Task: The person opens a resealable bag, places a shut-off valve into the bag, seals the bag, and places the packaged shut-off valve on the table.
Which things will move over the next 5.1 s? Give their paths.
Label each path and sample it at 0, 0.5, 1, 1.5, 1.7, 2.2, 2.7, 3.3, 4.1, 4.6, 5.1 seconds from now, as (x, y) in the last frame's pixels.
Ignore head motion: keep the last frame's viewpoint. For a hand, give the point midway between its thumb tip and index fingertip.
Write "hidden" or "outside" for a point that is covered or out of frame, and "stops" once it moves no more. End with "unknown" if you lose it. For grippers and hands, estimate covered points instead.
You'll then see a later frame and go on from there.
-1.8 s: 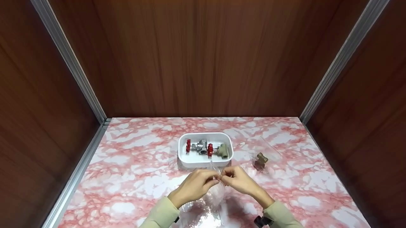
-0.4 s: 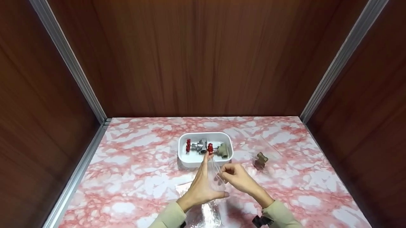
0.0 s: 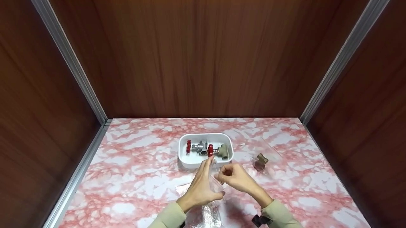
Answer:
right hand: (221, 176) (227, 172) (226, 172) (229, 155) (231, 147) (229, 127) (224, 120) (223, 132) (223, 148) (225, 150) (225, 152)

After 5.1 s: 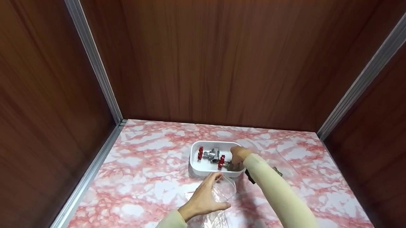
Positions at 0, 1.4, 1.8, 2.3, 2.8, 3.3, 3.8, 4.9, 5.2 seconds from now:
olive shut-off valve with red handwheel: (228, 164) (229, 168) (229, 168) (226, 165) (230, 163) (231, 163) (231, 159) (236, 153) (237, 154)
left hand: (231, 187) (236, 188) (235, 187) (235, 186) (234, 185) (236, 183) (233, 179) stops
right hand: (238, 162) (238, 165) (240, 166) (235, 163) (233, 159) (234, 160) (237, 155) (240, 147) (241, 149)

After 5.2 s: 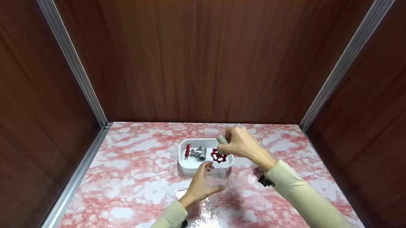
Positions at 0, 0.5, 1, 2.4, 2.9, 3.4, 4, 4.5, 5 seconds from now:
olive shut-off valve with red handwheel: (221, 148) (219, 159) (217, 164) (216, 174) (216, 175) (216, 176) (214, 177) hidden hidden
clear resealable bag: (216, 182) (217, 182) (217, 182) (217, 182) (217, 183) (218, 184) (215, 189) (214, 192) (213, 193)
right hand: (227, 144) (226, 153) (223, 159) (221, 170) (222, 171) (221, 173) (219, 173) stops

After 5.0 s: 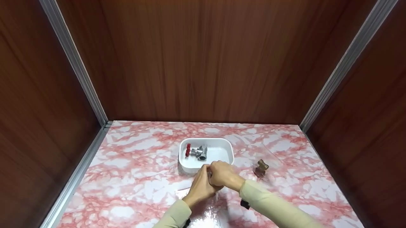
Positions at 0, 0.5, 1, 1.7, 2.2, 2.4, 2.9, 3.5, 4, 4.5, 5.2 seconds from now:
olive shut-off valve with red handwheel: hidden hidden (211, 182) (212, 186) (215, 187) (216, 187) (224, 189) stops
clear resealable bag: (214, 193) (213, 193) (212, 188) (213, 185) (215, 184) (217, 184) (224, 187) stops
left hand: (221, 174) (222, 175) (220, 173) (213, 168) (210, 169) (210, 169) (216, 175) stops
right hand: (217, 174) (218, 174) (222, 178) (225, 182) (230, 178) (234, 177) (240, 173) (242, 176) (243, 176) (237, 174) (223, 176)

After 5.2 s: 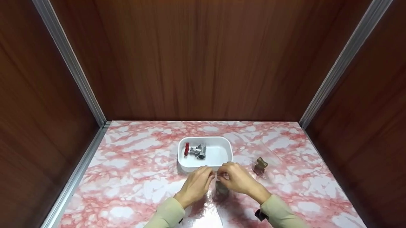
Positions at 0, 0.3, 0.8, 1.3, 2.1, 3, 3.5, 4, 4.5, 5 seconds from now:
right hand: (222, 174) (222, 174) (221, 174) (225, 174) (230, 175) (234, 176) (235, 176) (236, 175) (239, 176) (235, 175)

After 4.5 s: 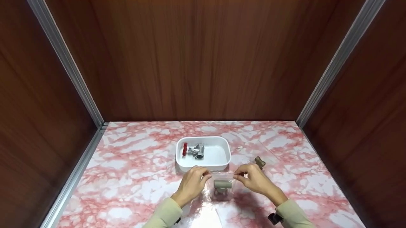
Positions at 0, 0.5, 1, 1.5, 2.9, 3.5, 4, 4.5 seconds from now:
olive shut-off valve with red handwheel: (221, 187) (222, 187) (221, 188) (222, 188) (238, 174) (244, 168) (247, 167) (247, 165)
clear resealable bag: (222, 186) (222, 186) (221, 186) (222, 186) (239, 170) (244, 165) (247, 164) (247, 163)
left hand: (214, 173) (215, 173) (216, 173) (212, 175) (195, 184) (196, 186) (193, 191) (191, 190)
right hand: (237, 175) (233, 175) (224, 175) (225, 175) (244, 162) (250, 156) (252, 155) (253, 154)

